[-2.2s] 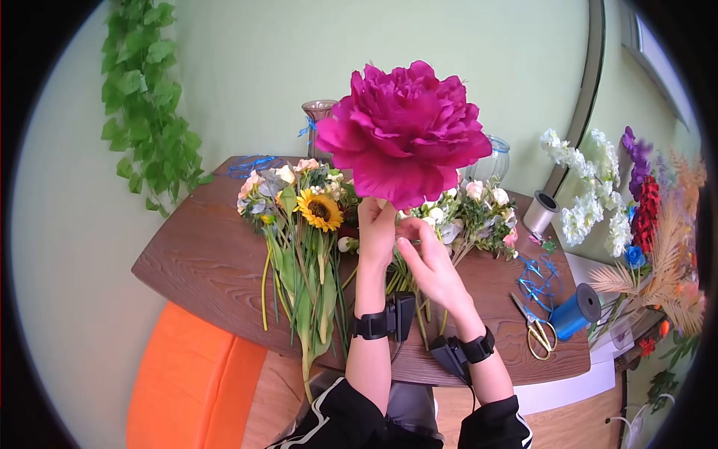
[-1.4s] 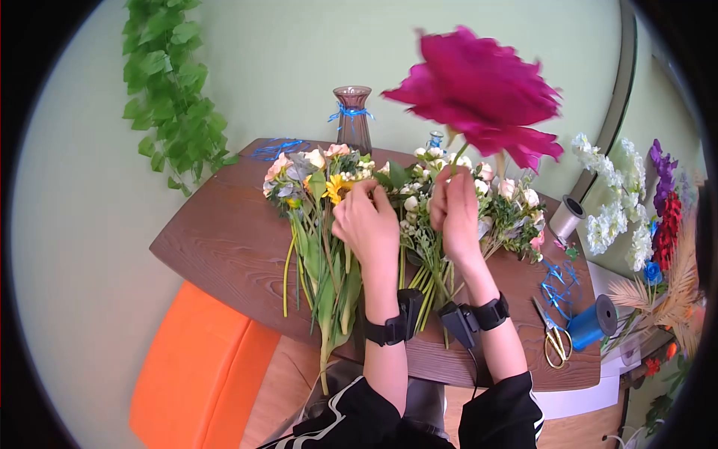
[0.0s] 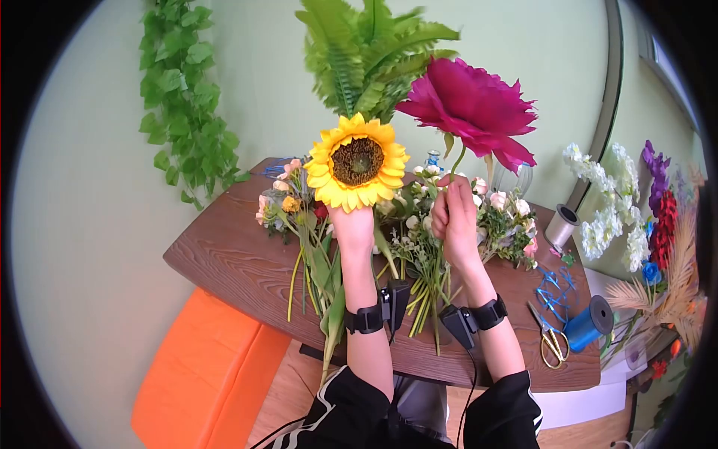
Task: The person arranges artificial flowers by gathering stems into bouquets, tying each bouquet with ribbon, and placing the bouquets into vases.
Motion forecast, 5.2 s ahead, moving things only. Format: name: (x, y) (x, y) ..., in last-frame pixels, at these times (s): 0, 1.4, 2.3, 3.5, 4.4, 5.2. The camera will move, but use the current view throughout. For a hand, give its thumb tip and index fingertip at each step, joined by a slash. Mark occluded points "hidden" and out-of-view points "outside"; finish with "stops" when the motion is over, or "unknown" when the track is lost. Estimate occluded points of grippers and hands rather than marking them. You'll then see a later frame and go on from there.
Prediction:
magenta peony: (471, 110) (526, 148) (517, 141) (501, 136) (561, 145) (545, 186)
yellow sunflower: (357, 163) (427, 179) (288, 184) (434, 80) (502, 131) (533, 148)
green fern bunch: (365, 56) (431, 63) (416, 65) (359, 67) (394, 76) (442, 87)
left hand: (368, 180)/(341, 160) (425, 194)/(407, 175) (352, 175)/(348, 156) (387, 162)/(375, 157) (411, 178)/(438, 178) (448, 192)/(448, 184)
right hand: (454, 185)/(439, 187) (448, 191)/(459, 188) (448, 190)/(457, 192) (448, 187)/(433, 189) (499, 175)/(478, 192) (470, 185)/(464, 180)

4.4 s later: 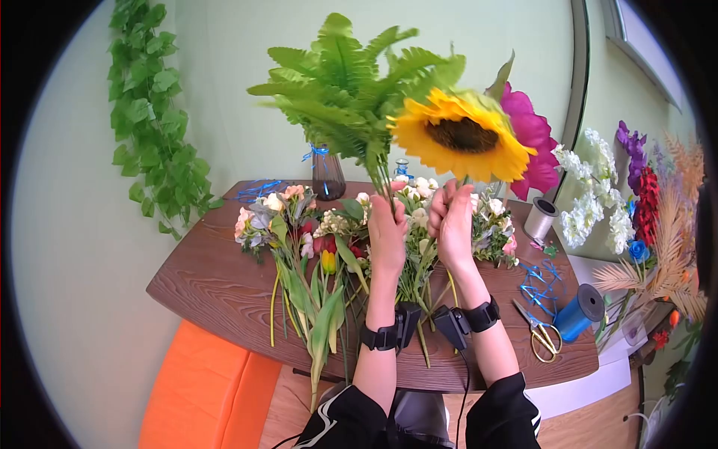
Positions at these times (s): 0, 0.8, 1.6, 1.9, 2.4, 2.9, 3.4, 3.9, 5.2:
magenta peony: (527, 140) (514, 185) (476, 156) (522, 199) (529, 193) (444, 106) (345, 90) (336, 101) (276, 120)
yellow sunflower: (462, 135) (496, 148) (391, 165) (508, 126) (532, 121) (370, 42) (236, 101) (230, 122) (164, 192)
green fern bunch: (348, 90) (398, 95) (375, 82) (443, 55) (429, 56) (281, 95) (283, 72) (285, 51) (207, 107)
orange tulip stem: hidden hidden hidden hidden hidden hidden (315, 184) (381, 177) (299, 195)
left hand: (374, 194)/(402, 190) (413, 203)/(413, 194) (409, 210)/(406, 196) (431, 207)/(435, 193) (423, 208)/(419, 196) (366, 199)/(374, 193) (355, 198)/(371, 208) (369, 194)/(376, 190) (318, 205)/(335, 216)
right hand: (464, 180)/(445, 199) (435, 194)/(429, 189) (412, 218)/(410, 207) (442, 188)/(431, 192) (437, 186)/(438, 177) (348, 272)/(347, 268) (387, 210)/(378, 219) (388, 209)/(380, 208) (373, 224)/(369, 206)

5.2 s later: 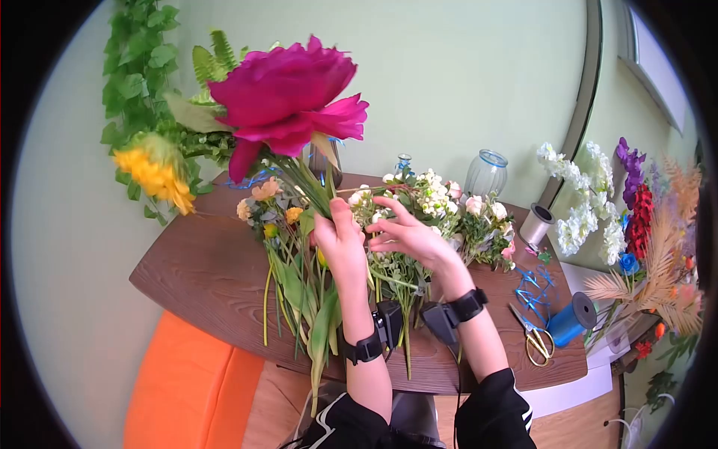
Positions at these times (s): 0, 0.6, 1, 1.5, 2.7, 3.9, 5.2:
magenta peony: (289, 101) (318, 96) (355, 87) (392, 94) (501, 136) (263, 45) (162, 56)
yellow sunflower: (155, 174) (159, 177) (166, 153) (228, 220) (271, 72) (154, 89) (82, 111)
green fern bunch: (213, 79) (231, 64) (258, 50) (224, 90) hidden (217, 25) (114, 60)
orange tulip stem: (309, 185) (313, 180) (337, 178) hidden hidden (291, 144) (228, 127)
white berry sprig with brown stem: (432, 196) (438, 192) (492, 164) (492, 117) (542, 128) (294, 65) (172, 79)
white berry sprig with green stem: hidden hidden hidden hidden hidden (348, 44) (212, 39)
peach flower bunch: (269, 202) (269, 202) (269, 202) (269, 202) (269, 202) (269, 202) (296, 196)
left hand: (329, 198)/(345, 211) (334, 195)/(351, 213) (361, 194)/(364, 204) (373, 196)/(376, 198) (407, 225)/(389, 215) (305, 145)/(308, 153) (244, 123)/(239, 145)
right hand: (381, 221)/(376, 202) (381, 173)/(373, 175) (421, 171)/(417, 165) (411, 200)/(406, 193) (316, 289)/(306, 274) (345, 168)/(351, 151) (308, 264)/(312, 265)

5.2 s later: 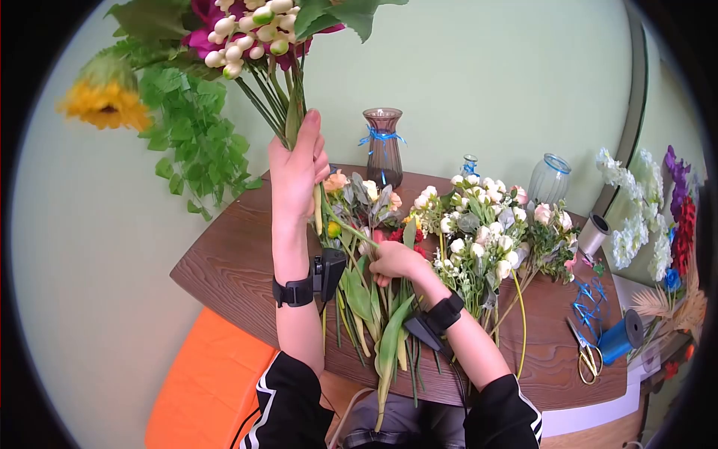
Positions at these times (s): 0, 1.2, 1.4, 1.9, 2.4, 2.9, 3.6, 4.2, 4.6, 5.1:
magenta peony: (208, 34) (339, 24) (346, 18) (375, 39) (268, 52) (209, 84) (180, 100) (200, 94) (195, 97) (225, 80)
yellow sunflower: (107, 99) (215, 64) (230, 73) (261, 93) (213, 144) (71, 199) (80, 212) (76, 207) (68, 211) (101, 169)
green fern bunch: (146, 39) outside outside (304, 15) (194, 58) hidden hidden (73, 125) (68, 124) (97, 97)
orange tulip stem: (295, 118) (395, 150) hidden hidden hidden (245, 126) (224, 135) (233, 134) (229, 131) (263, 123)
white berry sprig with brown stem: (230, 51) (345, 77) (336, 82) (387, 131) (265, 135) (112, 159) (100, 174) (121, 173) (115, 177) (134, 146)
white berry sprig with green stem: (264, 22) (409, 28) (402, 38) (436, 73) (317, 83) (137, 81) (120, 108) (145, 101) (137, 101) (158, 76)
peach flower bunch: (359, 196) (524, 76) (521, 73) (529, 89) (510, 48) hidden hidden hidden hidden (327, 33)
orange, yellow and red tulip bunch: (335, 232) (335, 232) (335, 232) (335, 232) (335, 232) (335, 232) (323, 234) (317, 222) (342, 151) (417, 106)
left hand: (315, 114)/(310, 140) (416, 143)/(410, 162) (427, 150)/(420, 154) (427, 166)/(419, 173) (414, 147)/(416, 152) (264, 120)/(266, 140) (240, 130)/(245, 147) (252, 128)/(255, 143) (247, 128)/(250, 143) (282, 120)/(284, 137)
right hand: (373, 270)/(377, 271) (431, 169)/(426, 141) (433, 169)/(433, 137) (436, 179)/(432, 167) (416, 177)/(417, 150) (344, 262)/(373, 273) (328, 285)/(349, 272) (327, 273)/(328, 276) (336, 219)/(337, 214) (391, 179)/(392, 173)

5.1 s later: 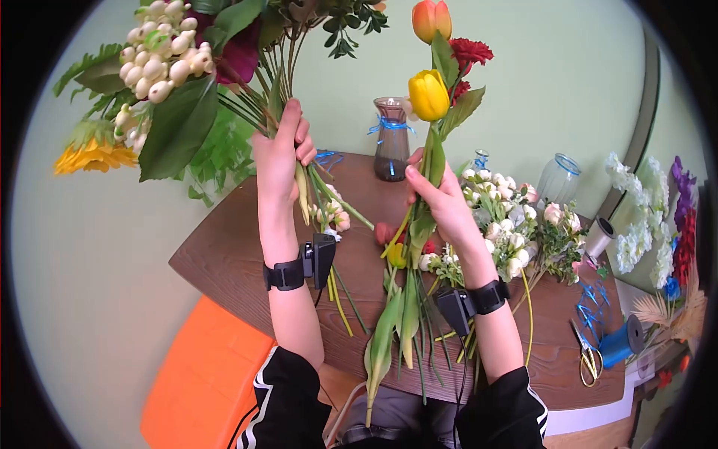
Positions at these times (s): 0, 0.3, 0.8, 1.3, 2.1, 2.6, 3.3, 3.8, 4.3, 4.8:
magenta peony: (236, 56) (262, 50) (253, 47) (241, 55) (424, 16) (526, 32) hidden hidden (149, 96) (159, 96)
yellow sunflower: (95, 152) (96, 140) (105, 138) (89, 140) (161, 100) (426, 85) (516, 36) (207, 73) (58, 194) (62, 178)
green fern bunch: (95, 73) (102, 48) (109, 49) (97, 49) outside outside (397, 4) hidden hidden hidden
orange tulip stem: (275, 103) (298, 98) (300, 101) (282, 102) hidden hidden hidden hidden hidden hidden
white berry sprig with brown stem: (132, 126) (155, 119) (154, 118) (137, 123) (234, 101) (511, 202) (553, 186) (317, 124) (108, 212) (112, 198)
white berry sprig with green stem: (163, 51) (195, 37) (190, 44) (176, 45) (301, 47) (579, 133) (600, 145) (395, 35) (114, 152) (127, 139)
peach flower bunch: (348, 13) outside outside outside (504, 17) (460, 43) (403, 86) hidden hidden hidden
orange, yellow and red tulip bunch: (438, 95) (426, 115) (432, 116) (450, 99) (492, 103) (478, 139) (455, 194) (349, 178) (253, 147) (269, 143)
pink and yellow tulip bunch: (395, 254) (395, 254) (395, 254) (395, 254) (395, 254) (395, 254) (395, 254) (395, 254) (387, 250) (372, 246)
left hand: (296, 101)/(298, 119) (320, 99)/(319, 119) (323, 100)/(321, 119) (304, 103)/(302, 121) (411, 131)/(400, 139) (479, 179)/(459, 161) (483, 215)/(438, 140) (343, 144)/(319, 115) (254, 139)/(244, 133) (265, 135)/(258, 130)
right hand: (409, 169)/(409, 163) (400, 190)/(407, 176) (403, 202)/(414, 177) (420, 178)/(433, 153) (490, 142)/(465, 136) (483, 169)/(466, 153) (465, 168)/(449, 147) (427, 172)/(431, 172) (369, 275)/(392, 261) (380, 281)/(397, 275)

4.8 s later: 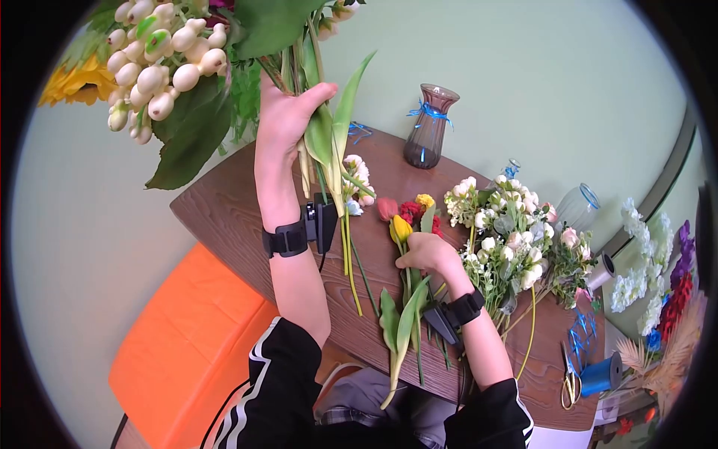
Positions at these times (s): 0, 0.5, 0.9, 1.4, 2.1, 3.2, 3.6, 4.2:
magenta peony: (219, 11) outside outside outside outside (547, 78) (516, 60) outside
yellow sunflower: (76, 81) (98, 57) (166, 11) (201, 88) (142, 85) (393, 57) (379, 39) (104, 100)
green fern bunch: hidden hidden outside outside outside (504, 21) (474, 4) outside
white berry sprig with brown stem: (129, 114) (155, 103) (235, 87) (324, 183) (237, 129) (406, 186) (390, 148) (180, 120)
white berry sprig with green stem: (166, 51) (196, 33) (264, 13) (392, 148) (218, 57) (451, 157) (458, 133) (172, 40)
peach flower bunch: hidden hidden outside (572, 56) outside (604, 130) (575, 91) outside
orange, yellow and red tulip bunch: (323, 95) (356, 97) (433, 89) (429, 77) (424, 62) hidden hidden (396, 44)
pink and yellow tulip bunch: (401, 228) (461, 153) (553, 138) (547, 139) (515, 134) (633, 163) (609, 123) outside
left hand: (328, 84)/(320, 77) (367, 92)/(344, 69) (446, 119)/(435, 103) (481, 152)/(474, 128) (425, 112)/(415, 93) (514, 254)/(524, 198) (477, 207)/(473, 188) (412, 98)/(405, 81)
right hand: (401, 265)/(416, 262) (448, 197)/(446, 185) (522, 171)/(525, 157) (522, 164)/(524, 153) (482, 172)/(471, 194) (593, 190)/(576, 182) (574, 163)/(561, 157) (404, 242)/(427, 245)

